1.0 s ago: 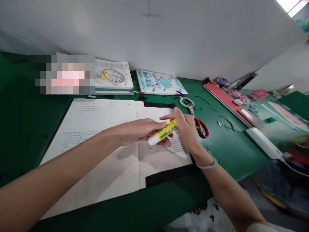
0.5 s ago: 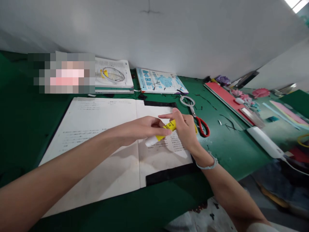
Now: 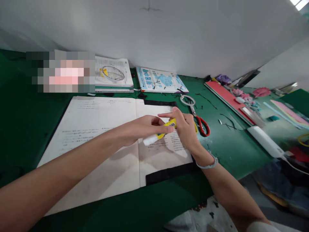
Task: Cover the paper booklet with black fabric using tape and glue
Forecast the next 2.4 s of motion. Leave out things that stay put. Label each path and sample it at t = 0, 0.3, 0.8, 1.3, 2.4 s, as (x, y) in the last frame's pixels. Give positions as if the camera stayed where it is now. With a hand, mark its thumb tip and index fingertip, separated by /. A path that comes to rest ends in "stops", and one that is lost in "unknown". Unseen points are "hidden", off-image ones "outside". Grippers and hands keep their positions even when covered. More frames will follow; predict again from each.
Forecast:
left hand: (175, 128)/(166, 134) (175, 135)/(164, 136) (175, 130)/(168, 135) (177, 122)/(174, 138) (173, 120)/(173, 136)

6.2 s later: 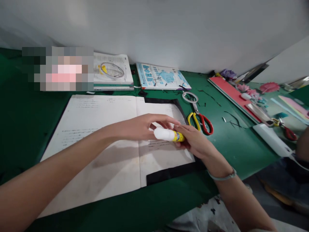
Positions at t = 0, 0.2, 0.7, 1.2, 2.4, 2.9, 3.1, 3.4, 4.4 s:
yellow glue stick: (169, 135) (169, 124) (165, 113) (165, 113) (165, 115) (166, 116) (167, 115) (166, 116) (162, 117)
left hand: (171, 136)/(180, 128) (177, 136)/(182, 126) (171, 111)/(174, 113) (171, 114)/(172, 111) (169, 114)/(167, 115) (171, 120)/(164, 115) (169, 113)/(169, 114) (169, 113)/(168, 114) (168, 111)/(161, 115)
right hand: (173, 125)/(171, 135) (174, 121)/(170, 131) (171, 129)/(168, 121) (168, 129)/(162, 127) (166, 128)/(161, 128) (165, 131)/(167, 121) (170, 126)/(164, 127) (167, 129)/(168, 119) (168, 127)/(163, 129)

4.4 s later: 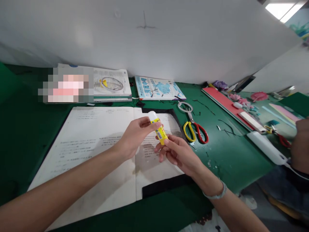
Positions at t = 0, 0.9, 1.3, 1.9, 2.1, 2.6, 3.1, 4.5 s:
yellow glue stick: (158, 128) (186, 114) (171, 106) (170, 108) (170, 109) (174, 118) (182, 134) (188, 130)
left hand: (163, 123)/(158, 127) (167, 128)/(167, 128) (164, 124)/(162, 115) stops
right hand: (164, 138)/(160, 140) (183, 94)/(189, 104) (163, 97)/(169, 101) (163, 99)/(168, 101) (163, 102)/(169, 105) (165, 112)/(173, 116) (171, 129)/(180, 134) (180, 126)/(180, 129)

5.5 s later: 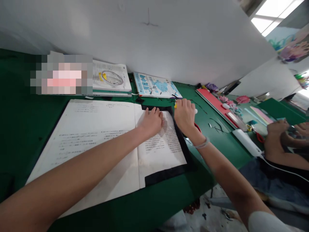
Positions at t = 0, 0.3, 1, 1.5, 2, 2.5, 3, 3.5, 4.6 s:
yellow glue stick: (184, 108) (176, 108) (174, 106) (173, 104) (171, 113) (208, 154) (222, 137) hidden (160, 97)
left hand: (163, 120)/(162, 113) (164, 120)/(162, 113) (163, 120)/(162, 113) (164, 120)/(162, 113) (163, 120)/(162, 113) (163, 119)/(163, 112) (166, 119)/(168, 115) (163, 126)/(166, 124) (95, 152)/(99, 137)
right hand: (178, 107)/(177, 105) (170, 107)/(169, 106) (165, 97)/(163, 95) (165, 102)/(163, 100) (167, 114)/(165, 111) (205, 150)/(204, 142) (231, 131)/(222, 122) (163, 96)/(161, 98) (182, 127)/(181, 119)

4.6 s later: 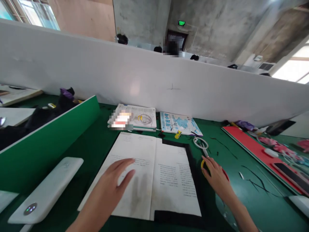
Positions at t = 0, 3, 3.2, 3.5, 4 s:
paper booklet with black fabric cover: (147, 174) (135, 176) (145, 174) (163, 173) (164, 177)
right hand: (202, 167)/(202, 158) (183, 207)/(181, 196) (180, 205)/(178, 195) (186, 206)/(180, 196) (214, 200)/(209, 189)

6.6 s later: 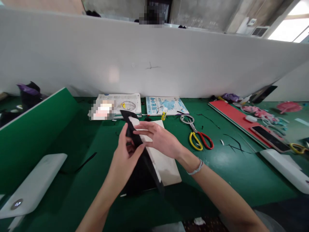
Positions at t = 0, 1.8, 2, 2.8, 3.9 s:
paper booklet with black fabric cover: (150, 157) (119, 161) (119, 158) (146, 158) (145, 159)
right hand: (155, 126)/(142, 124) (166, 143)/(167, 140) (162, 142)/(163, 145) (187, 138)/(190, 143) (199, 141)/(209, 132)

